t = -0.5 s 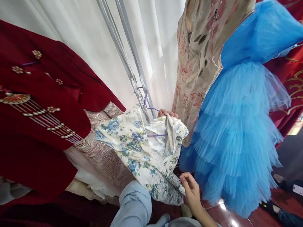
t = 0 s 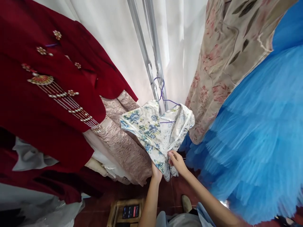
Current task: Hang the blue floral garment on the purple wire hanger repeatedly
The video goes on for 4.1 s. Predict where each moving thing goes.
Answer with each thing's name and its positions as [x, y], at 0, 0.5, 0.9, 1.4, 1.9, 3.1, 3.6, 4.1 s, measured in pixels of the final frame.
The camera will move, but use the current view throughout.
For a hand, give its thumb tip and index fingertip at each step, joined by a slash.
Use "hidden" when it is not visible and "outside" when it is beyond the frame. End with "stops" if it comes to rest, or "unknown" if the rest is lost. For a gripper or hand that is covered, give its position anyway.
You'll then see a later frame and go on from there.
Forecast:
blue floral garment: [157, 134] [162, 133] [167, 128] [165, 125] [164, 128] [166, 131] [151, 127] [175, 142]
left hand: [152, 155]/[161, 153] [166, 156]/[166, 155] [168, 158]/[168, 155] [168, 161]/[164, 157] [169, 163]/[171, 162] [160, 112]/[161, 113] [125, 99]/[127, 101] [142, 133]/[147, 133]
right hand: [169, 152]/[167, 157] [166, 155]/[166, 157] [167, 153]/[171, 156] [169, 161]/[171, 163] [164, 132]/[166, 134] [162, 117]/[166, 122] [167, 144]/[169, 148] [163, 155]/[167, 144]

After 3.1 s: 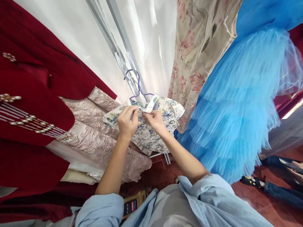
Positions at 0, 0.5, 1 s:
blue floral garment: [148, 128] [132, 126] [160, 136]
left hand: [138, 110]/[140, 110] [92, 99]/[96, 101] [126, 133]/[131, 132]
right hand: [142, 114]/[147, 118] [154, 140]/[155, 143] [150, 152]/[153, 140]

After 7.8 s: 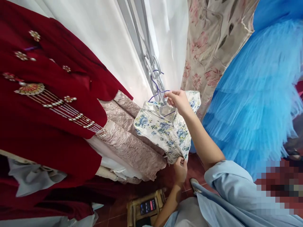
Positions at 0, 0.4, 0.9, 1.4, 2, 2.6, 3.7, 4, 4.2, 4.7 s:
blue floral garment: [168, 129] [169, 125] [169, 123] [171, 125] [171, 127] [173, 120] [161, 124] [178, 120] [181, 122] [202, 148]
left hand: [184, 160]/[185, 162] [184, 156]/[184, 160] [188, 155]/[188, 158] [187, 154]/[188, 158] [162, 129]/[163, 124] [164, 103]/[163, 106] [127, 119]/[132, 119] [150, 131]/[158, 130] [158, 135]/[161, 135] [195, 142]/[196, 144]
right hand: [165, 95]/[166, 102] [169, 120]/[172, 123] [171, 122]/[172, 123] [165, 106]/[166, 111] [164, 103]/[166, 108] [166, 104]/[168, 108] [166, 137]/[167, 136] [163, 145]/[158, 129] [169, 143]/[164, 134] [208, 152]/[215, 151]

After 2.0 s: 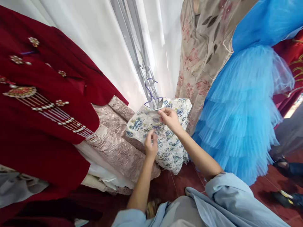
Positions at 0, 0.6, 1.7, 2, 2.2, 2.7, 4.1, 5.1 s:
blue floral garment: [163, 134] [166, 127] [155, 131] [172, 127] [175, 129] [194, 156] [185, 133] [153, 135]
left hand: [156, 136]/[156, 131] [157, 111]/[157, 113] [121, 125]/[126, 125] [144, 138]/[152, 136] [152, 142]/[155, 142] [188, 149]/[189, 151] [171, 147]/[172, 149] [121, 100]/[124, 102]
right hand: [157, 111]/[159, 115] [159, 112]/[161, 116] [160, 144]/[161, 143] [156, 152]/[152, 136] [163, 151]/[158, 141] [200, 160]/[206, 159] [187, 82]/[186, 80] [176, 101]/[175, 101]

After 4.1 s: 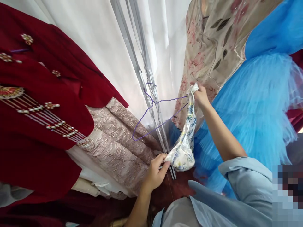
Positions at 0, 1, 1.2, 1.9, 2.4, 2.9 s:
blue floral garment: [184, 145] [149, 144] [154, 146] [161, 138] [160, 153] [164, 163]
purple wire hanger: [159, 115] [159, 115] [159, 115] [142, 109] [147, 128] [162, 131]
left hand: [167, 160]/[169, 162] [118, 103]/[121, 105] [139, 103]/[140, 104] [123, 121]/[126, 119] [131, 139]/[132, 136] [143, 146]/[145, 144]
right hand: [190, 88]/[189, 85] [177, 108]/[176, 107] [176, 108]/[176, 107] [160, 99]/[163, 103] [165, 126]/[166, 129] [188, 127]/[187, 127]

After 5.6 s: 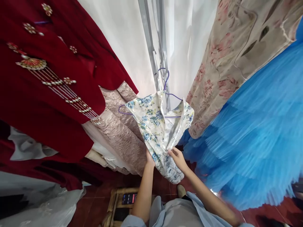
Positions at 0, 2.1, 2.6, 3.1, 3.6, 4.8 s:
blue floral garment: [161, 132] [162, 119] [166, 121] [169, 124] [174, 128] [172, 128]
right hand: [168, 150]/[168, 152] [165, 124]/[162, 120] [178, 153]/[176, 148] [171, 146]/[172, 148] [171, 151]/[173, 153] [168, 100]/[169, 98]

